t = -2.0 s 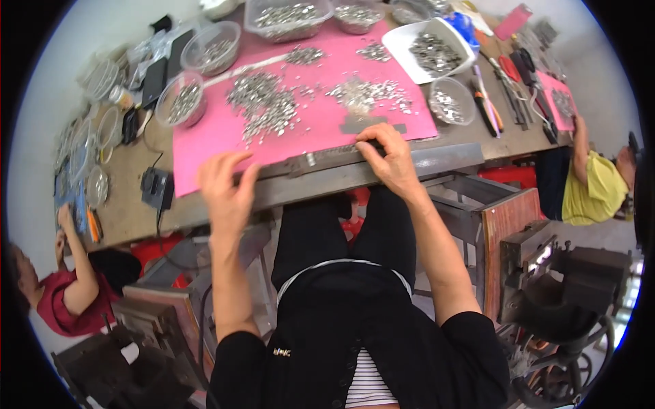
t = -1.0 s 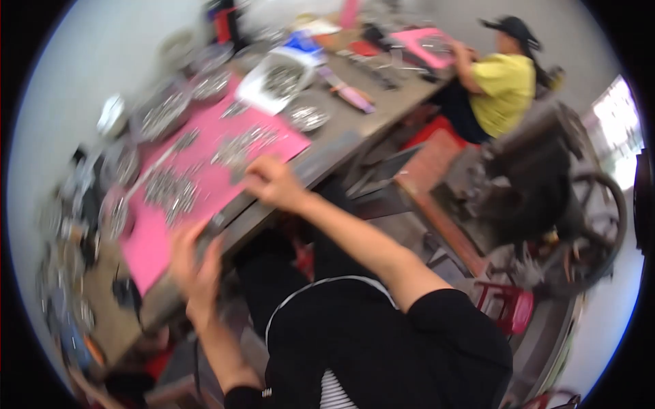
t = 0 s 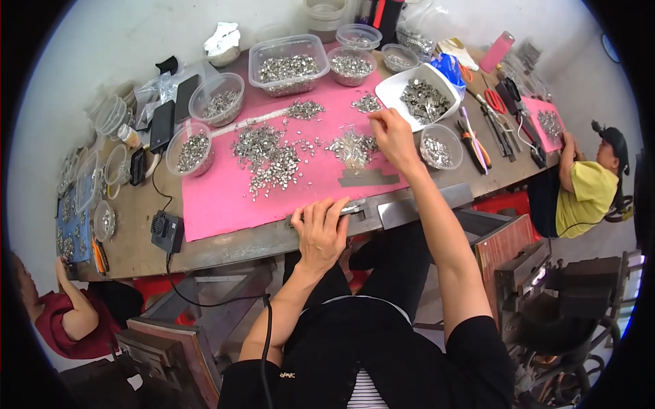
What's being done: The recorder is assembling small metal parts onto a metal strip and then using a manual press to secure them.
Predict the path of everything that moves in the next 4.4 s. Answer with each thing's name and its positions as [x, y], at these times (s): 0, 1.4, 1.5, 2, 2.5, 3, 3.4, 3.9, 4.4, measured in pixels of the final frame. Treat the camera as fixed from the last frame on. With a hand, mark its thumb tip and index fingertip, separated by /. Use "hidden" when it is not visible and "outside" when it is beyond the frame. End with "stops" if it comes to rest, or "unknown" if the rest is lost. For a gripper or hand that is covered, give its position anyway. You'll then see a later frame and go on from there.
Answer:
left hand: [345, 217]/[345, 197] [344, 217]/[343, 196] [341, 218]/[340, 197] [343, 215]/[340, 192] [344, 218]/[343, 196] [282, 126]/[278, 121] [294, 127]/[288, 127] [329, 180]/[326, 178] [326, 182]/[324, 178]
right hand: [372, 124]/[373, 120] [377, 186]/[379, 184] [367, 197]/[369, 194] [359, 204]/[361, 199] [367, 196]/[363, 184] [322, 118]/[330, 117] [340, 149]/[345, 147] [354, 189]/[355, 183] [356, 205]/[359, 201]

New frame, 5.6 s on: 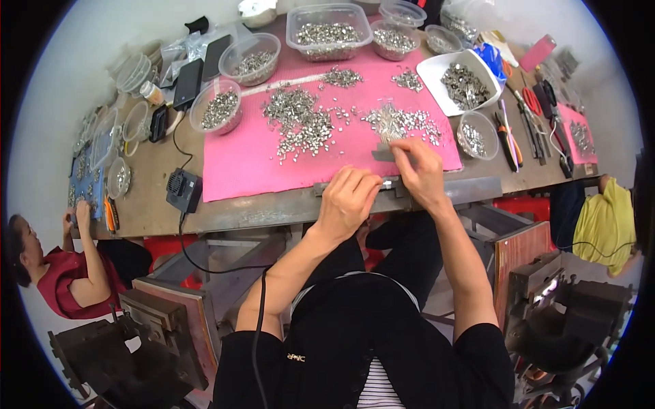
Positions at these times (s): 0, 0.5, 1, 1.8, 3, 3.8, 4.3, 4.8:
left hand: [376, 186]/[376, 180] [374, 192]/[375, 170] [373, 188]/[367, 165] [376, 190]/[369, 165] [387, 146]/[391, 144] [369, 173]/[368, 171] [370, 179]/[369, 176] [370, 182]/[370, 178]
right hand: [397, 148]/[394, 142] [363, 82]/[368, 78] [368, 146]/[370, 143] [386, 176]/[387, 173] [409, 170]/[407, 169] [393, 145]/[401, 146] [395, 143]/[399, 140] [396, 169]/[400, 168]

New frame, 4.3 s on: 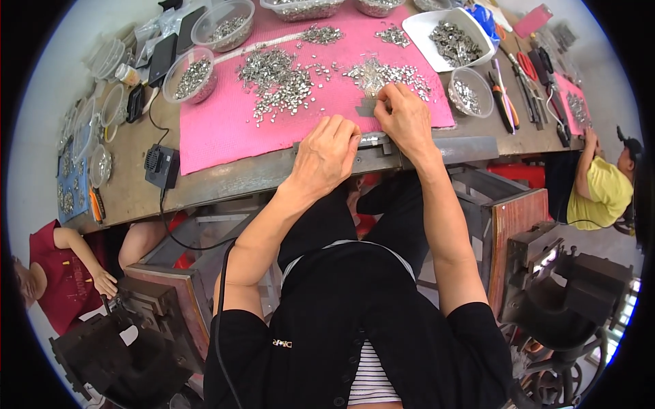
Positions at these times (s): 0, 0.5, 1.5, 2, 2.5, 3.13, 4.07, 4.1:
right hand: [380, 101]/[385, 98] [383, 127]/[387, 125] [379, 126]/[379, 122] [365, 93]/[364, 87] [371, 94]/[367, 91] [358, 102]/[366, 98] [363, 108]/[360, 102] [362, 108]/[359, 102]

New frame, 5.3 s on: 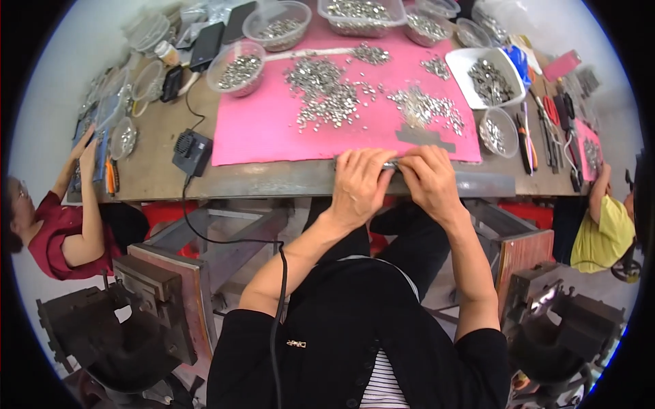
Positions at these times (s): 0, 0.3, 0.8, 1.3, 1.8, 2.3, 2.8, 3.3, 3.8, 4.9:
shiny metal link strip: [387, 165] [372, 163] [372, 163] [372, 163] [372, 163] [364, 160] [363, 162] stops
left hand: [387, 170]/[390, 150] [311, 94]/[306, 77] [309, 78]/[307, 71] [358, 125]/[361, 116] [356, 150]/[357, 146] [328, 126]/[326, 121] [348, 134]/[346, 129] [333, 138]/[329, 135] [338, 144]/[338, 139] [341, 145]/[339, 142]
right hand: [405, 167]/[407, 161] [379, 111]/[378, 104] [333, 75]/[336, 73] [383, 126]/[384, 119] [385, 147]/[387, 141] [377, 162]/[378, 156] [376, 165]/[378, 160] [364, 123]/[371, 119] [383, 145]/[385, 141] [383, 146]/[386, 142]

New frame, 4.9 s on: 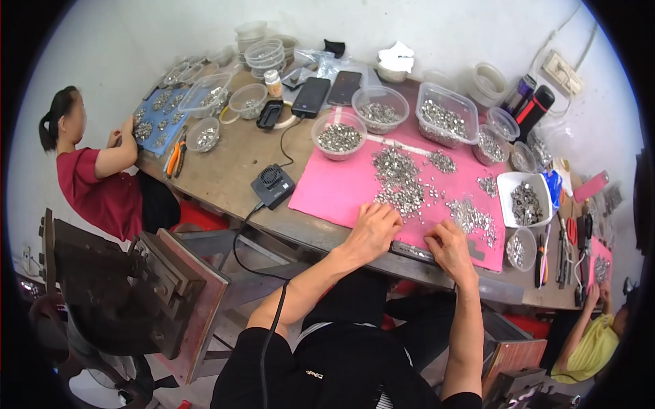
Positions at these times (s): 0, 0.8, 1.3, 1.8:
left hand: [397, 227]/[396, 225] [408, 245]/[409, 240] [408, 250]/[411, 243] [396, 182]/[397, 173]
right hand: [428, 238]/[431, 235] [425, 251]/[429, 246] stops

